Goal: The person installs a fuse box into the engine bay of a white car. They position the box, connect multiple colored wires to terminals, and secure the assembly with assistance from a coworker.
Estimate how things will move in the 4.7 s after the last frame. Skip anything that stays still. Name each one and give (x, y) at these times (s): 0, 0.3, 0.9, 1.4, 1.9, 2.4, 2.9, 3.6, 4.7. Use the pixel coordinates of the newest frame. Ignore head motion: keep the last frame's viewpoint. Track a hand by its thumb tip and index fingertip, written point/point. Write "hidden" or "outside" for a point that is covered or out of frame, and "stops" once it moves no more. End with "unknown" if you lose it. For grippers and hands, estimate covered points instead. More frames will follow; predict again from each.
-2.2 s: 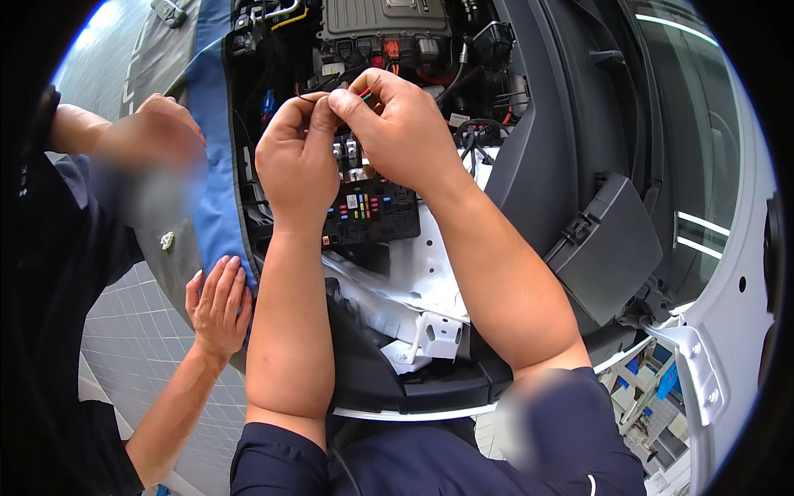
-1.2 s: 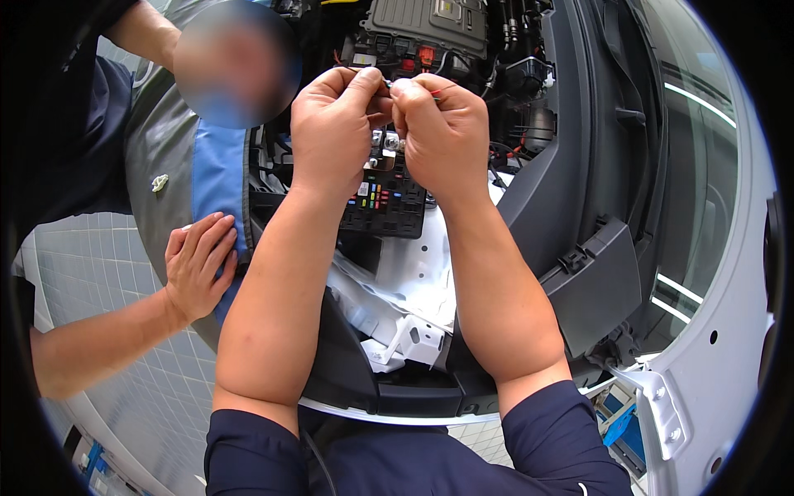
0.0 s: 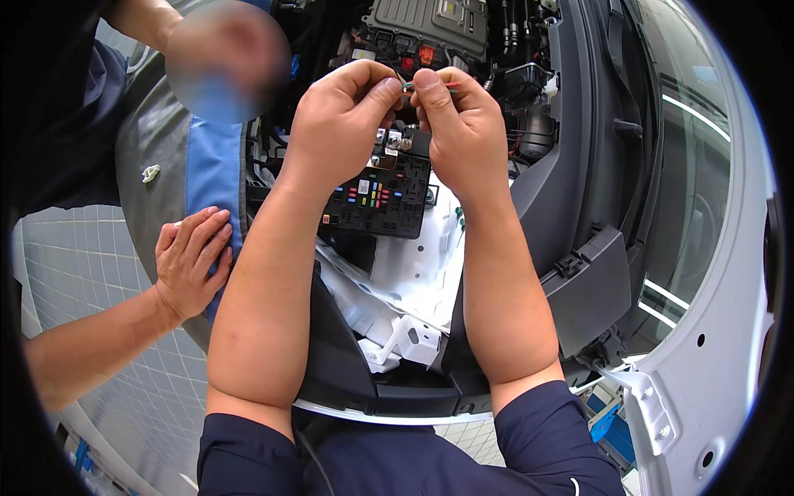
bundle of red, green and black wires: (408, 87) (415, 101) (404, 92) (400, 96) (411, 96) (399, 96) (409, 99) (415, 94) (422, 98)
left hand: (397, 83)/(398, 90) (413, 93)/(403, 91) (382, 80)/(374, 91) (392, 89)/(382, 95) (390, 86)/(389, 95) (394, 91)/(395, 103) (389, 104)/(386, 107) (397, 111)/(387, 110) (387, 96)/(375, 101)
right hand: (420, 73)/(410, 95) (412, 77)/(409, 86) (427, 77)/(436, 67) (411, 90)/(410, 100) (437, 89)/(411, 107) (408, 93)/(393, 129) (433, 93)/(418, 86) (409, 97)/(407, 123) (458, 90)/(460, 119)

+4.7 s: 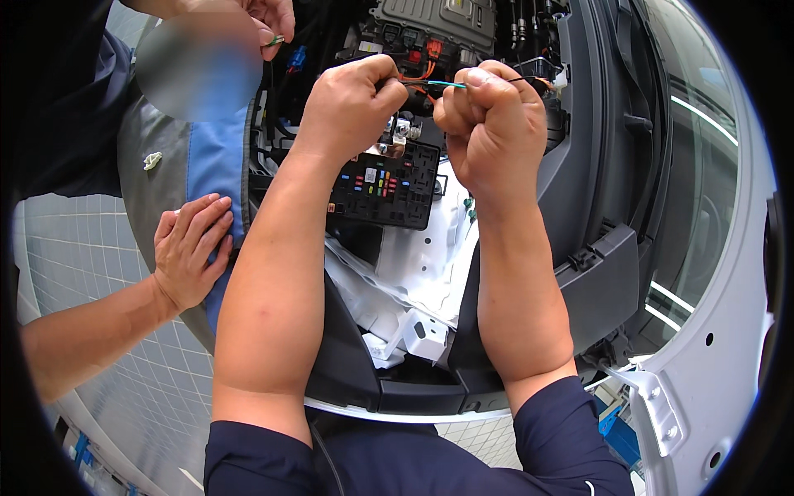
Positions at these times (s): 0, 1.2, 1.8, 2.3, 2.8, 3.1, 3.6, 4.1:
bundle of red, green and black wires: (434, 83) (467, 76) (453, 32) (462, 43) (451, 46) (432, 58) (416, 60) (338, 77)
left hand: (397, 83)/(384, 88) (427, 96)/(432, 80) (404, 74)/(415, 61) (410, 83)/(419, 68) (423, 93)/(433, 103) (417, 94)/(426, 106) (417, 108)/(410, 97) (388, 93)/(373, 81)
right hand: (472, 74)/(474, 103) (496, 61)/(490, 94) (471, 54)/(496, 47) (432, 60)/(428, 58) (436, 60)/(409, 75) (431, 63)/(410, 92) (415, 74)/(403, 94) (352, 109)/(363, 128)

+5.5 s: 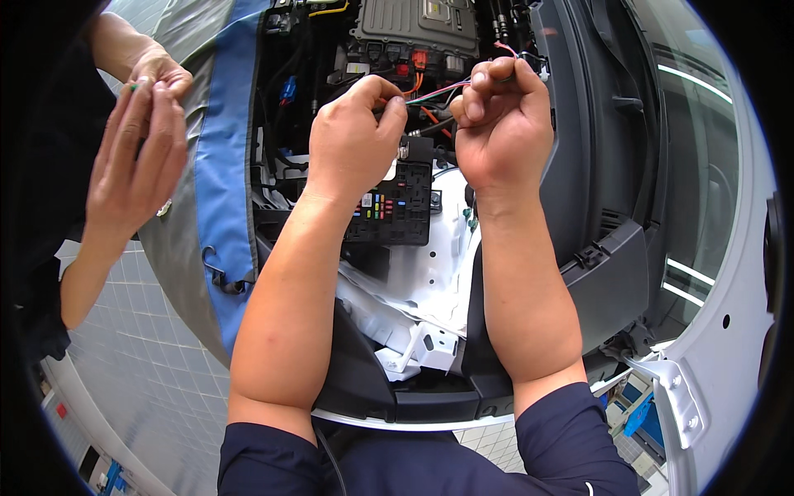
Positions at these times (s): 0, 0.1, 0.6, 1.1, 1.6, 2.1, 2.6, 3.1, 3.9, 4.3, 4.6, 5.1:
bundle of red, green and black wires: (438, 92) (438, 91) (428, 62) (453, 66) (420, 68) (393, 80) (417, 87) (402, 88) (406, 106) (422, 133) (417, 135) (414, 138)
left hand: (402, 101)/(398, 101) (398, 102)/(395, 104) (392, 101)/(383, 104) (412, 76)/(404, 76) (390, 80)/(407, 75) (373, 94)/(381, 83) (392, 108)/(401, 104) (391, 99)/(398, 89) (364, 98)/(371, 98) (377, 170)/(383, 160) (375, 184)/(378, 179) (363, 189)/(371, 186)
right hand: (519, 64)/(491, 77) (520, 65)/(491, 71) (453, 82)/(442, 113) (481, 84)/(477, 116) (412, 92)/(407, 84) (403, 99)/(407, 93) (425, 87)/(422, 87) (401, 98)/(396, 88) (453, 86)/(446, 74) (468, 80)/(465, 73) (461, 98)/(454, 102) (480, 160)/(473, 156)

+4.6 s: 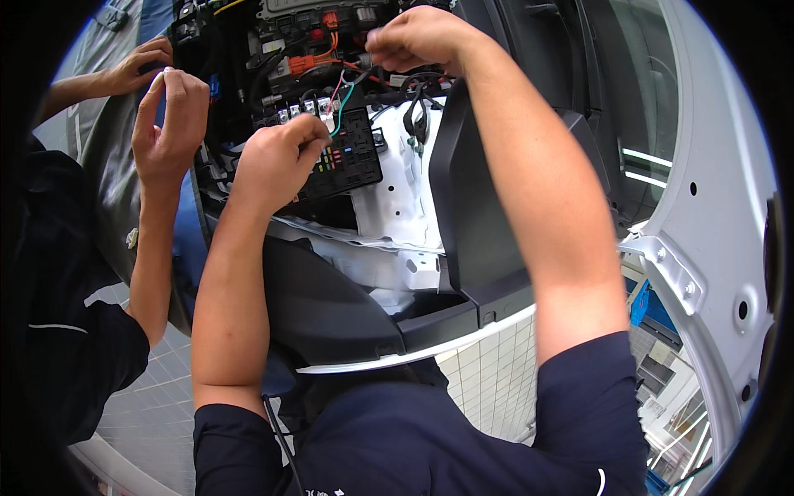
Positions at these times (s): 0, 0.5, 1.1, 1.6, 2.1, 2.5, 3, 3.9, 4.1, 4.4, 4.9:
bundle of red, green and black wires: (346, 87) (344, 92) (345, 90) (351, 89) (348, 86) (342, 88) (343, 85) (356, 53) (353, 42) (345, 26) (329, 38)
left hand: (319, 142)/(321, 137) (310, 150)/(317, 145) (305, 148)/(312, 146) (307, 153)/(313, 147) (288, 144)/(308, 137) (303, 151)/(318, 140) (305, 148)/(319, 138) (275, 109)/(286, 95) (260, 99)/(271, 84) (249, 98)/(244, 76) (262, 293)/(242, 277)
right hand: (379, 43)/(373, 48) (412, 95)/(405, 92) (395, 115)/(403, 118) (395, 131)/(401, 126) (386, 128)/(399, 134) (384, 123)/(397, 128) (384, 123)/(397, 129) (393, 28)/(396, 43) (421, 30)/(410, 48) (405, 31)/(397, 49) (381, 43)/(377, 55)

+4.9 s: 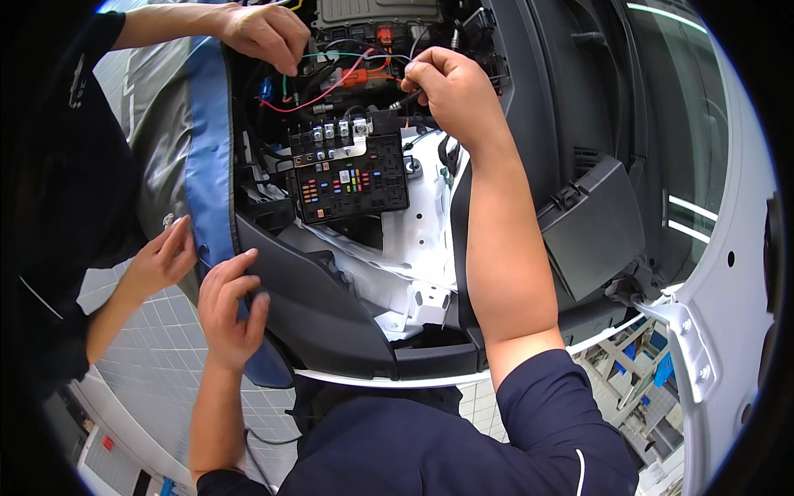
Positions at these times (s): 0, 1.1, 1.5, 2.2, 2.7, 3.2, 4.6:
bundle of red, green and black wires: (360, 60) (350, 71) (353, 69) (359, 69) (360, 64) (347, 69) (336, 70)
right hand: (412, 67)/(408, 79) (408, 49)/(401, 61) (405, 53)/(397, 62) (407, 52)/(398, 63) (413, 56)/(401, 50) (418, 58)/(397, 51) (404, 56)/(394, 63)

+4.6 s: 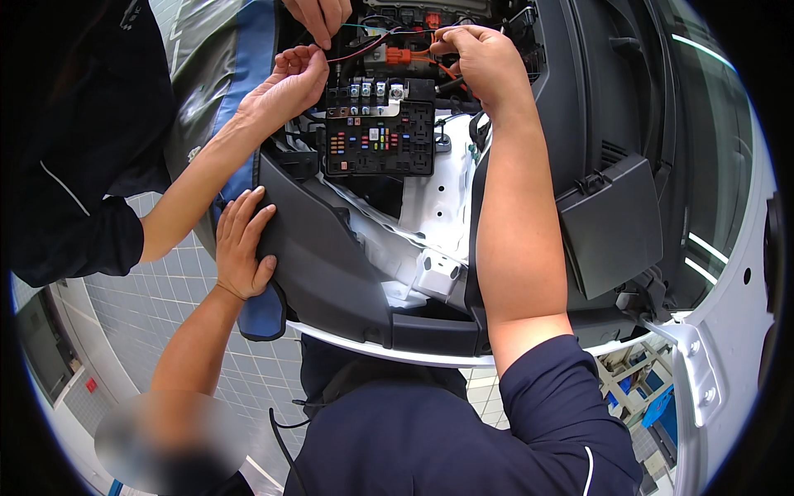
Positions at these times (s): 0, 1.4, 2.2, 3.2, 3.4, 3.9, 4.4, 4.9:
right hand: (448, 31)/(438, 38) (441, 26)/(440, 29) (434, 23)/(430, 27) (426, 29)/(421, 35) (426, 31)/(424, 37) (424, 31)/(419, 35) stops

